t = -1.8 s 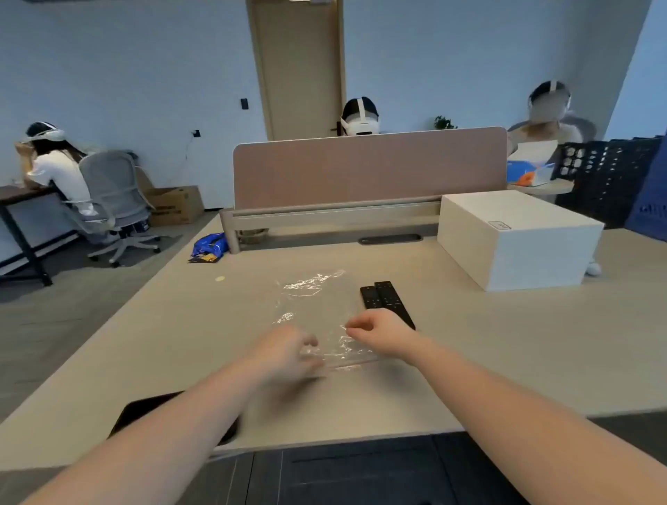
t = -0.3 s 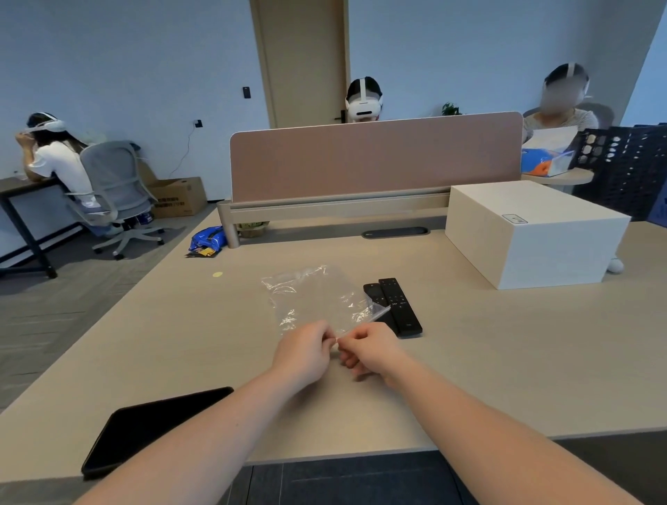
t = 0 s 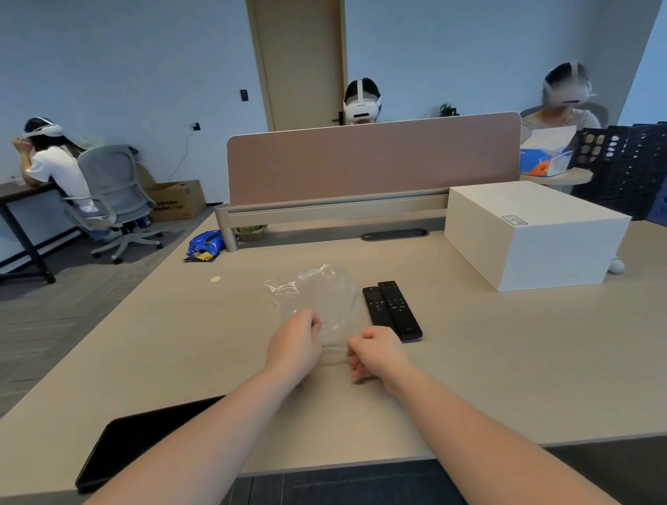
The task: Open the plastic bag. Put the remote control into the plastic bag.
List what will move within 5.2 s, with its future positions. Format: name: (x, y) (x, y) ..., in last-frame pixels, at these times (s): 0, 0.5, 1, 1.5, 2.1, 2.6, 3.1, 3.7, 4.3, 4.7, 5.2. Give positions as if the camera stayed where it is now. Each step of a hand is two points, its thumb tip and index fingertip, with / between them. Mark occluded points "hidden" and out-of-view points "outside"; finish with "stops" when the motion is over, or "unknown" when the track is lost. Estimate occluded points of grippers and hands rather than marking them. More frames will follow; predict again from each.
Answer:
clear plastic zip bag: (316, 302) (309, 305) (346, 301) (334, 299) (333, 308) (322, 305) (325, 303) (303, 303) (316, 293) (317, 288) (321, 292)
shorter black remote control: (377, 309) (377, 309) (377, 309) (377, 309) (382, 313) (379, 311) (387, 275) (342, 330) (336, 318) (316, 302) (314, 295)
left hand: (314, 322)/(316, 325) (328, 330)/(321, 321) (339, 338)/(324, 334) (286, 283)/(284, 291) (307, 320)/(318, 309) (307, 327)/(321, 303) (306, 319)/(305, 312) (274, 297)/(279, 300) (314, 314)/(316, 317) (316, 316)/(320, 318) (314, 320)/(318, 323)
right hand: (353, 349)/(351, 351) (357, 346)/(349, 356) (356, 346)/(350, 355) (363, 351)/(354, 359) (382, 339)/(379, 340) (386, 331)/(387, 331) (402, 291)/(407, 280) (366, 340)/(366, 325) (340, 325)/(339, 324) (324, 324)/(336, 325) (341, 332)/(330, 312)

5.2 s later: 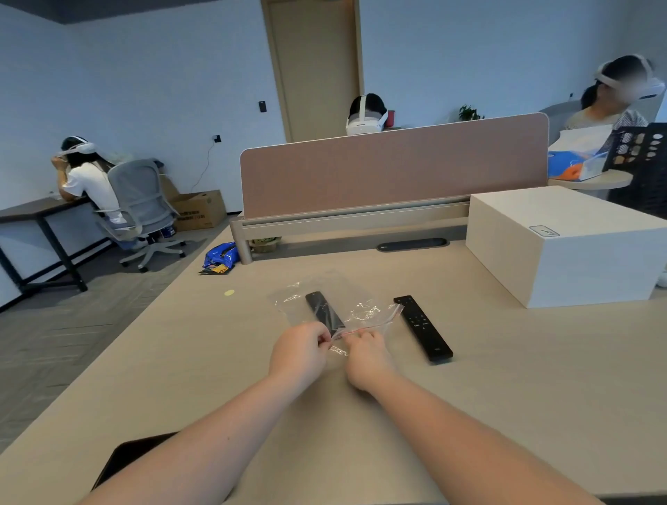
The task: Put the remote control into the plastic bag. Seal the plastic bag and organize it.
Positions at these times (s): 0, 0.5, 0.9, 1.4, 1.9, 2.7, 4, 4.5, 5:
clear plastic zip bag: (333, 310) (337, 313) (333, 315) (338, 312) (336, 311) (324, 310) (330, 314) (324, 321) (326, 320)
shorter black remote control: (325, 314) (326, 316) (328, 317) (329, 319) (328, 318) (308, 314) (315, 318) (310, 320) (309, 323)
longer black remote control: (423, 329) (420, 325) (407, 306) (400, 336) (385, 333) (335, 315) (333, 304) (327, 306) (326, 310)
left hand: (326, 340)/(330, 343) (327, 338)/(332, 341) (325, 334)/(339, 329) (323, 328)/(336, 304) (324, 329)/(341, 313) (320, 350)/(325, 349) (300, 393)/(318, 367) (306, 383)/(298, 391) (293, 403)/(287, 392)
right hand: (355, 352)/(344, 330) (420, 343)/(433, 329) (423, 326)/(420, 307) (416, 332)/(408, 334) (388, 336)/(389, 334) (346, 346)/(347, 332) (403, 340)/(392, 343) (376, 349)/(369, 355) (339, 362)/(338, 352)

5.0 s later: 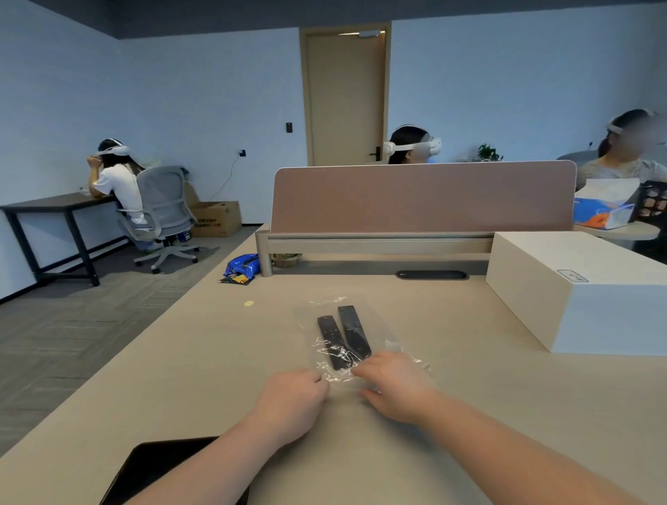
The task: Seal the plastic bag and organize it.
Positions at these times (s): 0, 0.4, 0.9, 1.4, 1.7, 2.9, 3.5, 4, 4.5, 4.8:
clear plastic zip bag: (349, 342) (349, 342) (350, 342) (348, 343) (346, 343) (356, 351) (361, 362) (365, 355) (434, 332) (455, 318)
shorter black remote control: (333, 343) (334, 343) (333, 344) (332, 345) (333, 345) (338, 347) (343, 348) (343, 349) (418, 323) (440, 311)
longer black remote control: (354, 331) (354, 333) (354, 332) (352, 334) (354, 335) (361, 338) (365, 340) (366, 340) (438, 318) (460, 306)
left hand: (309, 423)/(305, 411) (314, 412)/(311, 403) (309, 411)/(310, 403) (311, 395)/(306, 401) (307, 410)/(306, 403) (336, 401)/(313, 399) (313, 350)/(302, 347) (333, 336)/(325, 319) (405, 312)/(401, 306) (428, 301)/(424, 295)
right hand: (360, 386)/(359, 375) (336, 386)/(343, 382) (348, 410)/(353, 407) (370, 398)/(364, 400) (401, 401)/(394, 399) (443, 380)/(424, 377) (438, 363)/(419, 347) (403, 339)/(394, 319) (472, 317)/(464, 306) (498, 306)/(491, 300)

